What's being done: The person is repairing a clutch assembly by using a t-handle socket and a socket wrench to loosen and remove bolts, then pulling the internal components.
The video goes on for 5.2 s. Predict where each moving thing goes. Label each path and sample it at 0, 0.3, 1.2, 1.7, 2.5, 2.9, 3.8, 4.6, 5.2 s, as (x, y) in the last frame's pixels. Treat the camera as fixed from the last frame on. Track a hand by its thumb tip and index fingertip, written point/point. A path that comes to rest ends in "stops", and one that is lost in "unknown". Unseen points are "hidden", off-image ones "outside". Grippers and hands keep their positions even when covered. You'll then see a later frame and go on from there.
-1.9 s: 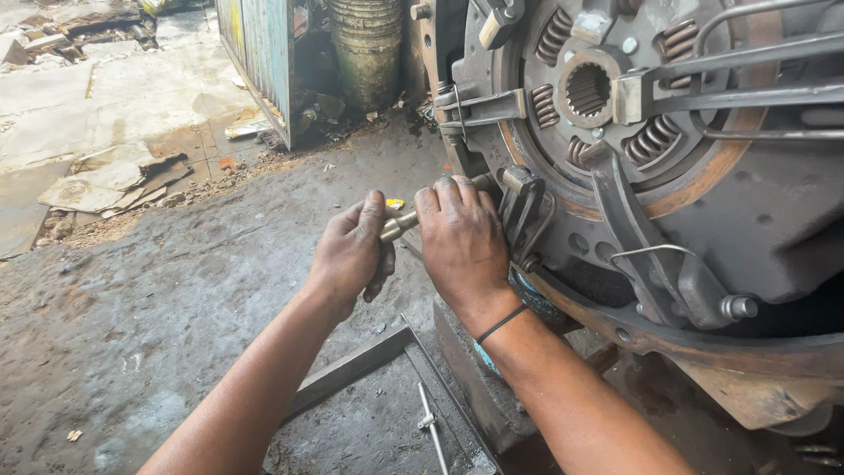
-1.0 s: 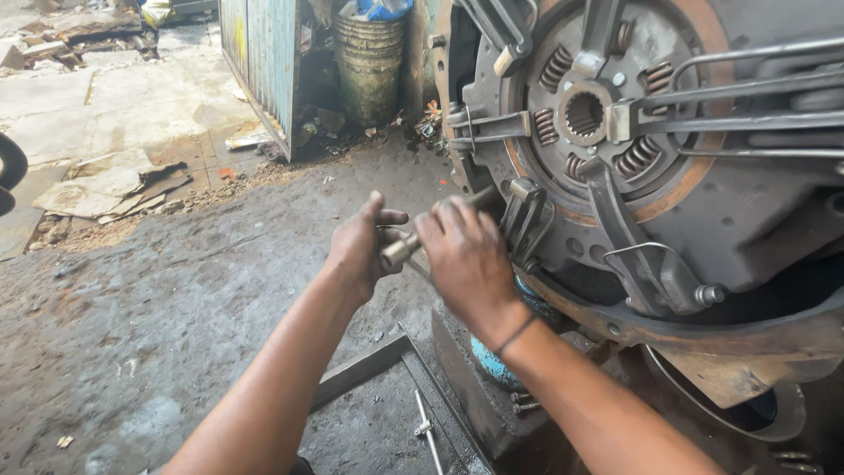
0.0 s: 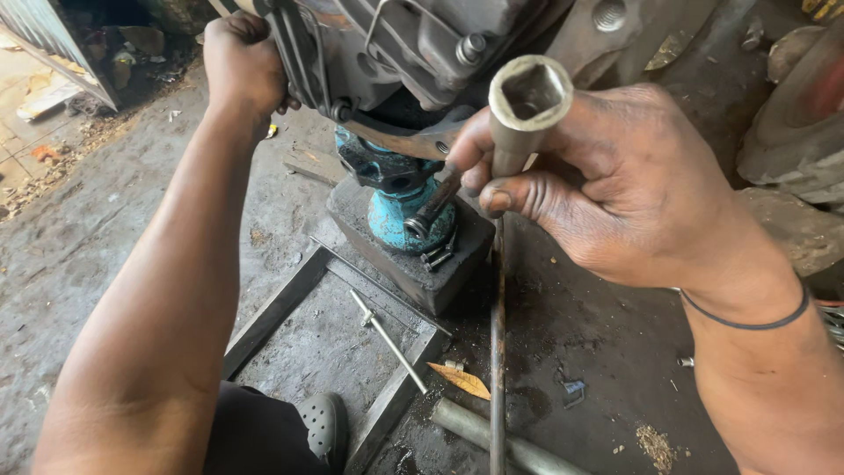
steel socket with extension bar: (514, 139) (596, 123) (647, 161) (592, 151) outside outside outside outside outside
left hand: (293, 28)/(297, 46) (219, 118)/(229, 117) (470, 266)/(470, 243) (449, 289)/(455, 276) (11, 87)/(49, 24) outside outside outside outside
right hand: (500, 174)/(466, 145) (569, 182)/(544, 143) (633, 210)/(604, 178) (606, 205)/(562, 175) (73, 67)/outside outside (255, 8)/outside (236, 21)/outside outside

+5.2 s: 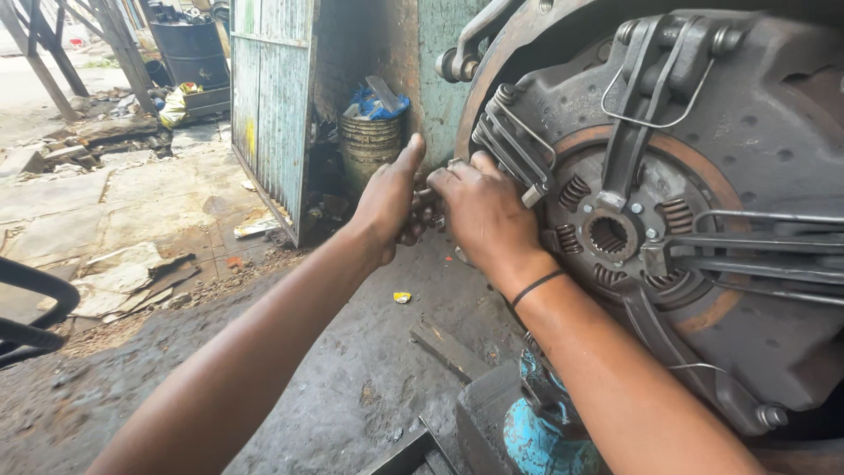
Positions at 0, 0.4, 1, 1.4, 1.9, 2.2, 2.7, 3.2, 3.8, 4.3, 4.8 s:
left hand: (417, 141)/(426, 185) (413, 169)/(406, 203) (409, 186)/(398, 202) (412, 187)/(398, 209) (420, 198)/(396, 212) (412, 201)/(390, 211) (417, 203)/(388, 211) (417, 206)/(391, 213) (411, 200)/(399, 232) (397, 201)/(400, 240) (414, 215)/(385, 215)
right hand: (449, 193)/(434, 176) (459, 189)/(445, 179) (450, 194)/(446, 186) (457, 190)/(449, 183) (454, 192)/(448, 186) (455, 192)/(446, 186) (454, 196)/(445, 189) (454, 199)/(444, 192) (457, 201)/(446, 198) stops

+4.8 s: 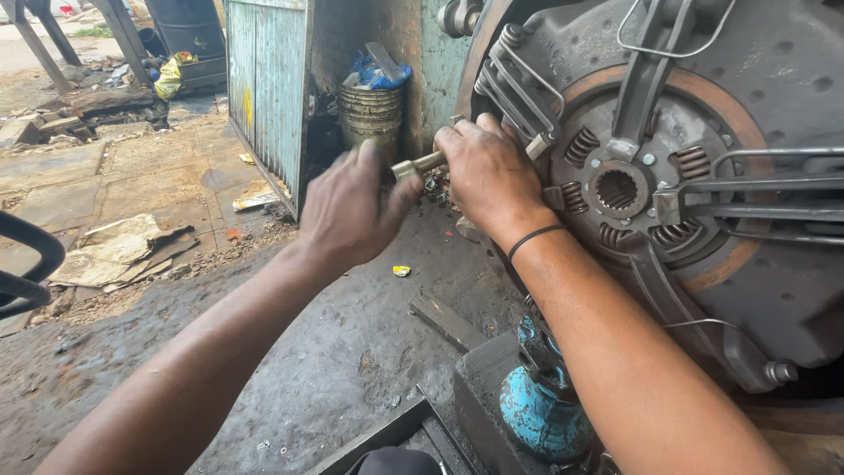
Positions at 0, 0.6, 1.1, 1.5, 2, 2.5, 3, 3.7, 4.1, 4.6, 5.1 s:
left hand: (412, 168)/(381, 171) (415, 159)/(389, 172) (406, 150)/(394, 186) (414, 163)/(381, 172) (392, 146)/(387, 189) (392, 151)/(385, 200) (390, 146)/(389, 196) (403, 164)/(383, 176) (412, 168)/(380, 175) (407, 169)/(385, 181) (393, 157)/(374, 200)

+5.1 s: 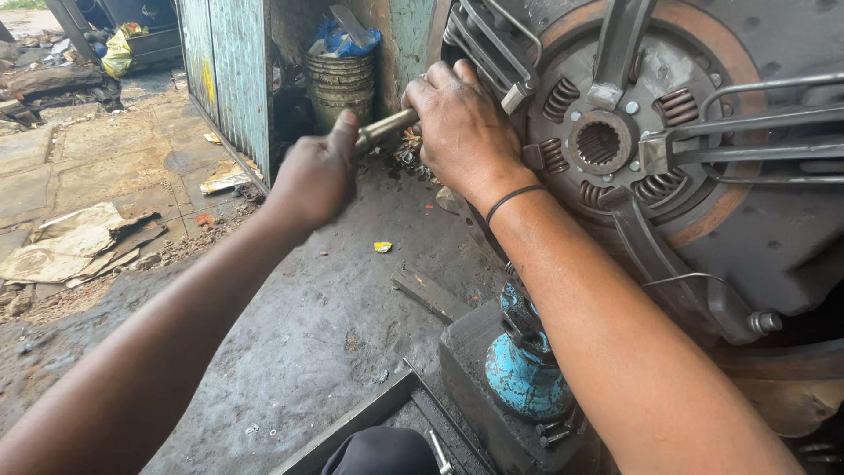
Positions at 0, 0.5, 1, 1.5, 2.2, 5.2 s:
steel socket with extension bar: (394, 124) (395, 134) (410, 166) outside outside hidden
left hand: (359, 117)/(342, 166) (354, 116)/(352, 178) (448, 102)/(451, 99) (461, 85)/(473, 70) (455, 93)/(457, 71) outside/(581, 460)
right hand: (432, 120)/(416, 111) (428, 117)/(415, 115) (430, 181)/(425, 151) outside outside unknown

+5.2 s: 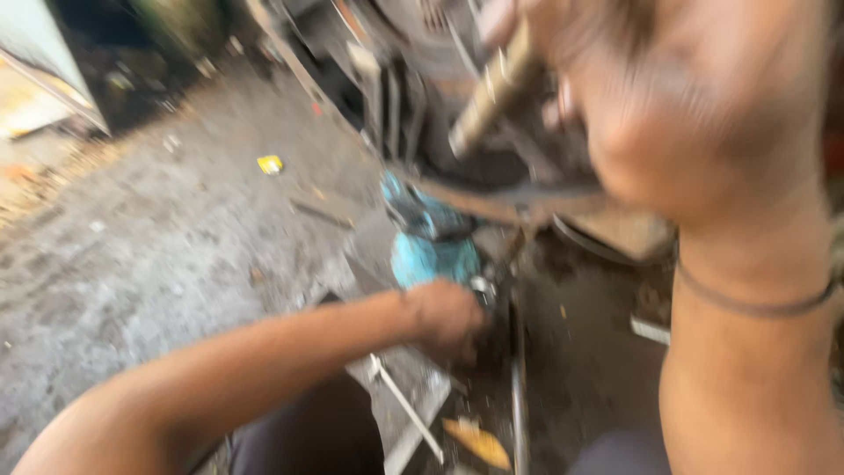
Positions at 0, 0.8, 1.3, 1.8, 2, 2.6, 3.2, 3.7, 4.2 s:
left hand: (469, 356)/(472, 329) outside unknown

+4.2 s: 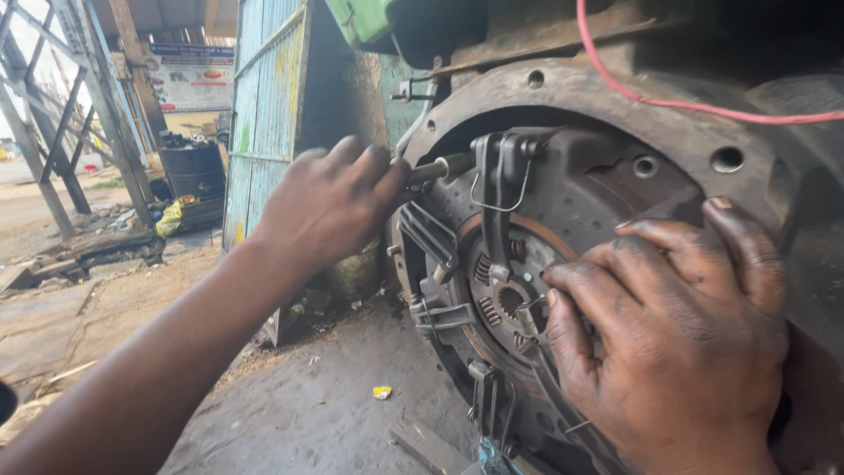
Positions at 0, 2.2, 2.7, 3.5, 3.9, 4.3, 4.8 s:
steel socket with extension bar: (429, 172) hidden (399, 197) (395, 181) (384, 173) (380, 169) (390, 170)
sliding T-handle bar: hidden outside outside (383, 444) (290, 233) (292, 232) (325, 310)
right hand: (556, 290)/(566, 275) outside unknown

